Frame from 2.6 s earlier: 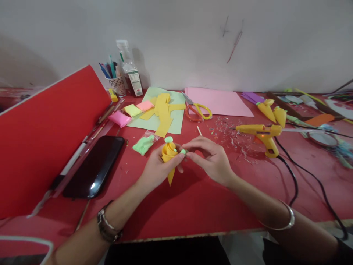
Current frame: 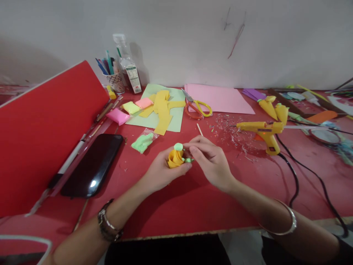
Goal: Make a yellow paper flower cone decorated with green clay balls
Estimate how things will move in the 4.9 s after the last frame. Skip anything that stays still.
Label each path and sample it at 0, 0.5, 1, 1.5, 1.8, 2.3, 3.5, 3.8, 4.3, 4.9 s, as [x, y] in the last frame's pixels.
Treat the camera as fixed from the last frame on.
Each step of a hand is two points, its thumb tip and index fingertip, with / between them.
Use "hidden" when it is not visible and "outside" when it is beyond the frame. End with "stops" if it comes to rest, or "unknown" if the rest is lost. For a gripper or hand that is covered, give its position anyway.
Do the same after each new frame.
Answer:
yellow paper flower cone: [175, 158] [175, 157] [175, 157] [168, 152] [169, 153] [174, 153] [178, 155] stops
small lump of green clay: [188, 160] [188, 159] [187, 159] [183, 152] [183, 153] [185, 152] [187, 149] [187, 149] hidden hidden
left hand: [191, 164]/[191, 161] [191, 164]/[190, 159] [190, 164]/[186, 165] [186, 156]/[181, 151] [187, 156]/[180, 153] [188, 158]/[185, 150] [190, 162]/[193, 144] [189, 161]/[193, 145] [185, 157]/[185, 142] [184, 158]/[187, 145]
right hand: [190, 148]/[178, 150] [190, 149]/[178, 146] [188, 152]/[179, 149] [188, 153]/[186, 153] [188, 150]/[188, 153] [188, 152]/[190, 153] [184, 160]/[178, 160] [185, 160]/[176, 159] [183, 158]/[180, 159] [183, 159]/[182, 162]

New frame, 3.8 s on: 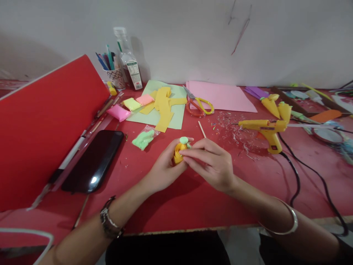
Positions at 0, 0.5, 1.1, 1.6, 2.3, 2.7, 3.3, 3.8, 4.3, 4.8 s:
yellow paper flower cone: [179, 152] [178, 150] [179, 151] [179, 151] [174, 148] [177, 151] [172, 143] [169, 143] [170, 143] [176, 148]
left hand: [191, 158]/[195, 142] [187, 154]/[187, 139] [186, 155]/[189, 142] [185, 155]/[188, 143] [185, 150]/[182, 136] [191, 155]/[186, 139] [186, 147]/[181, 147] [186, 148]/[180, 143] [186, 147]/[181, 144] [179, 150]/[180, 145]
right hand: [187, 157]/[178, 156] [185, 155]/[181, 155] [184, 155]/[183, 159] [185, 157]/[184, 158] [188, 147]/[181, 142] [189, 148]/[185, 144] [190, 146]/[190, 142] [187, 151]/[184, 147] [195, 141]/[194, 143] [200, 136]/[199, 135]

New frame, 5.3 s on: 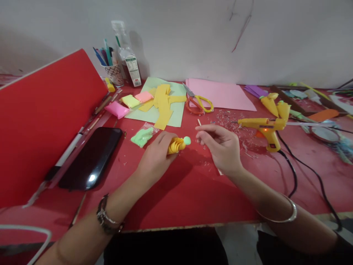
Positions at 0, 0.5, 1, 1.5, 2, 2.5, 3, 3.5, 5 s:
yellow paper flower cone: [176, 146] [177, 146] [179, 148] [179, 150] [178, 151] [179, 151] [179, 151] [180, 151] [171, 141]
left hand: [174, 148]/[177, 142] [174, 148]/[177, 143] [177, 151]/[179, 145] [178, 154]/[182, 148] [179, 154]/[183, 149] [178, 154]/[182, 150] [178, 154]/[183, 147] [178, 154]/[182, 148] [184, 145]/[180, 143]
right hand: [199, 133]/[196, 132] [197, 134]/[195, 133] [190, 144]/[191, 147] [184, 149]/[184, 152] [185, 149]/[183, 152] [187, 150]/[182, 150] [187, 149]/[184, 150] [187, 149]/[186, 152] [186, 146]/[183, 147]

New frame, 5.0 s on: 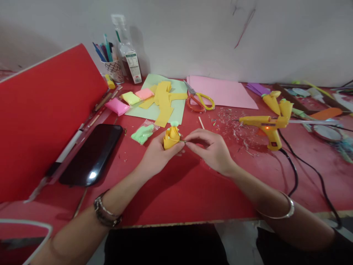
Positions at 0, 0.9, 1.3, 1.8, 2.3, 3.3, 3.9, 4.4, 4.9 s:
yellow paper flower cone: [172, 138] [179, 147] [183, 148] [184, 152] [183, 151] [177, 144] [172, 139] stops
left hand: [185, 143]/[181, 140] [180, 149]/[183, 143] [179, 151]/[184, 144] [175, 152]/[179, 148] [172, 150]/[175, 148] [181, 150]/[180, 147] [186, 146]/[182, 144] [185, 148]/[182, 146] [186, 149]/[183, 147]
right hand: [187, 144]/[184, 144] [201, 125]/[199, 127] [199, 129]/[199, 124] [188, 145]/[187, 146] [186, 147]/[184, 148] [197, 133]/[190, 130] [188, 142]/[188, 144] [196, 131]/[198, 137] [197, 129]/[196, 136]

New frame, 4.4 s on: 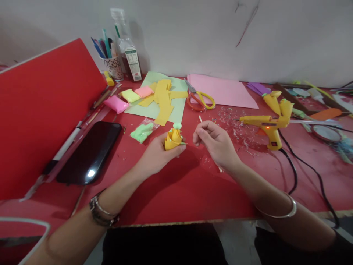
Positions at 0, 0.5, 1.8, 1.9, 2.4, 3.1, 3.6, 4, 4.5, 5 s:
yellow paper flower cone: [173, 138] [174, 139] [186, 151] [186, 152] [186, 159] [185, 158] [186, 152] [175, 142] stops
left hand: [185, 147]/[181, 145] [186, 148]/[183, 146] [180, 150]/[187, 135] [179, 149]/[188, 132] [177, 147]/[189, 131] [174, 148]/[187, 133] [178, 149]/[186, 131] [184, 145]/[179, 129] [187, 145]/[183, 138] [189, 148]/[185, 145]
right hand: [197, 130]/[198, 136] [198, 128]/[196, 135] [190, 139]/[191, 140] [189, 140]/[189, 141] [186, 150]/[184, 150] [186, 150]/[183, 150] [190, 139]/[186, 142] [185, 147]/[183, 141] stops

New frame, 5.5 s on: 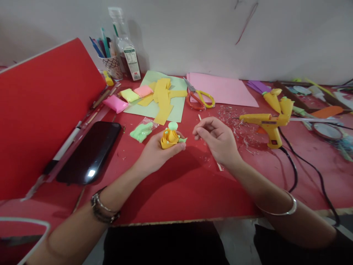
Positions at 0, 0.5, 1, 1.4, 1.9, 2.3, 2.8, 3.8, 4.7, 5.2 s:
yellow paper flower cone: [169, 138] [171, 137] [170, 136] [171, 138] [170, 138] [175, 140] [179, 145] [181, 146] [180, 145] [165, 130]
left hand: [186, 144]/[181, 142] [186, 146]/[184, 141] [185, 144]/[184, 137] [185, 145]/[183, 143] [184, 146]/[185, 141] [186, 148]/[184, 146] [180, 149]/[179, 152] [178, 153]/[180, 155] [182, 150]/[182, 149] [182, 135]/[180, 136]
right hand: [196, 130]/[198, 131] [191, 136]/[190, 130] [193, 132]/[195, 135] [195, 131]/[190, 133] [192, 133]/[188, 136] [189, 138]/[190, 137] [194, 137]/[193, 141] [180, 151]/[181, 150] [193, 141]/[191, 136] [184, 146]/[185, 137]

